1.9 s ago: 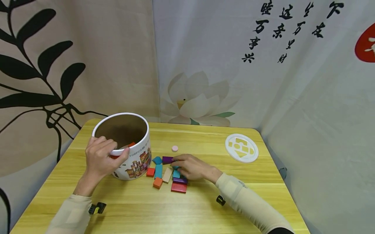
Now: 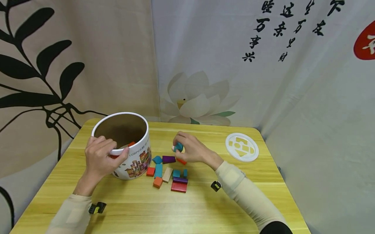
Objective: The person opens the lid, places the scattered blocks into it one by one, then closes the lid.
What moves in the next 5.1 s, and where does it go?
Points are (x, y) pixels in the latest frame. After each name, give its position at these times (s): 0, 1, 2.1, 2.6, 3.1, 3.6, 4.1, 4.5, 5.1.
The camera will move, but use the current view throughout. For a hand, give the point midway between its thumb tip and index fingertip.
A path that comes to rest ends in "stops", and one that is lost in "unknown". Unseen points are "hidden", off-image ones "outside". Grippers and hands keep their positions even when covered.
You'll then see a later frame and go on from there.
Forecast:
teal arch block: (178, 148) (169, 127) (134, 119) (121, 124) hidden hidden hidden hidden hidden
right hand: (173, 149) (165, 128) (128, 121) (115, 124) (112, 125) (111, 126) (122, 126) (144, 131) (165, 140)

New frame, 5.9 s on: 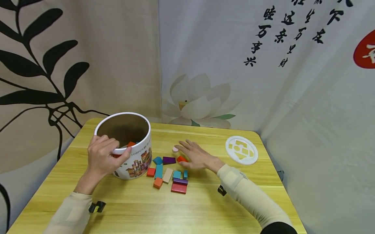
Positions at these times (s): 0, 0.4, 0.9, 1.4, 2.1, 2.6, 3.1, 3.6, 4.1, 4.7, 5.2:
orange rectangular block: (182, 160) (182, 160) (183, 160) (183, 160) (187, 149) (187, 144) (179, 133) (166, 125) (151, 121) (135, 123) (129, 125)
right hand: (175, 154) (176, 158) (176, 162) (179, 162) (181, 149) (180, 144) (172, 134) (159, 126) (142, 123) (127, 126) (121, 127)

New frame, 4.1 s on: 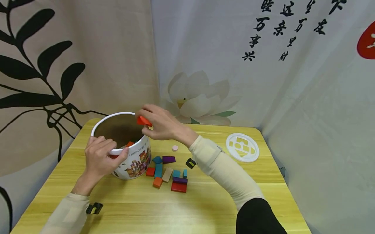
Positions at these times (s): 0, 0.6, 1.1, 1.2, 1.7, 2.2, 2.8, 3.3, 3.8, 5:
orange rectangular block: (144, 122) (129, 124) (122, 126) (121, 126) hidden hidden hidden hidden hidden hidden
right hand: (138, 123) (123, 126) (117, 127) (116, 128) (111, 128) (112, 125) (126, 126) (146, 128) (163, 131) (166, 150)

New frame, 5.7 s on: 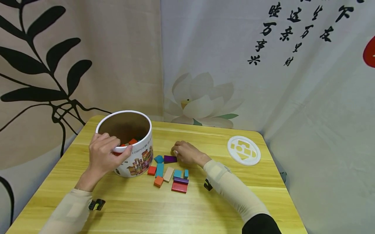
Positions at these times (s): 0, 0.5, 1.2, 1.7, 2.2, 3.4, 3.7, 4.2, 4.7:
pink round block: (176, 152) (178, 151) (179, 147) (180, 141) (176, 134) (146, 122) (141, 122) (135, 123) hidden
right hand: (171, 152) (174, 152) (174, 148) (175, 143) (169, 136) (140, 124) (136, 125) (130, 125) (127, 126)

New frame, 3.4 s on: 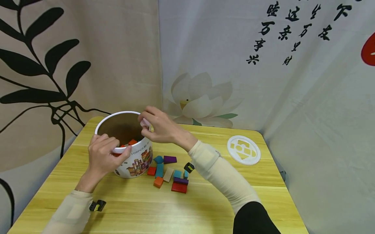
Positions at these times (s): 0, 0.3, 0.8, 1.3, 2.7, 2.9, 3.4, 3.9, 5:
pink round block: (145, 123) (140, 122) (135, 123) hidden hidden hidden hidden hidden hidden
right hand: (139, 125) (135, 125) (130, 125) (126, 127) (152, 130) (158, 134) (165, 141) (168, 151) (179, 170)

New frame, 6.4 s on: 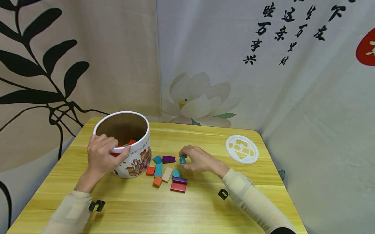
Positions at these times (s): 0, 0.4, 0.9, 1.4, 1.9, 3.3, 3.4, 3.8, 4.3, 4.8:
small teal block: (183, 160) (179, 151) (172, 140) (163, 131) (151, 124) (131, 120) (130, 120) hidden hidden hidden
right hand: (178, 162) (174, 153) (167, 142) (158, 134) (146, 126) (125, 122) (125, 122) (121, 122) (120, 123) (135, 126)

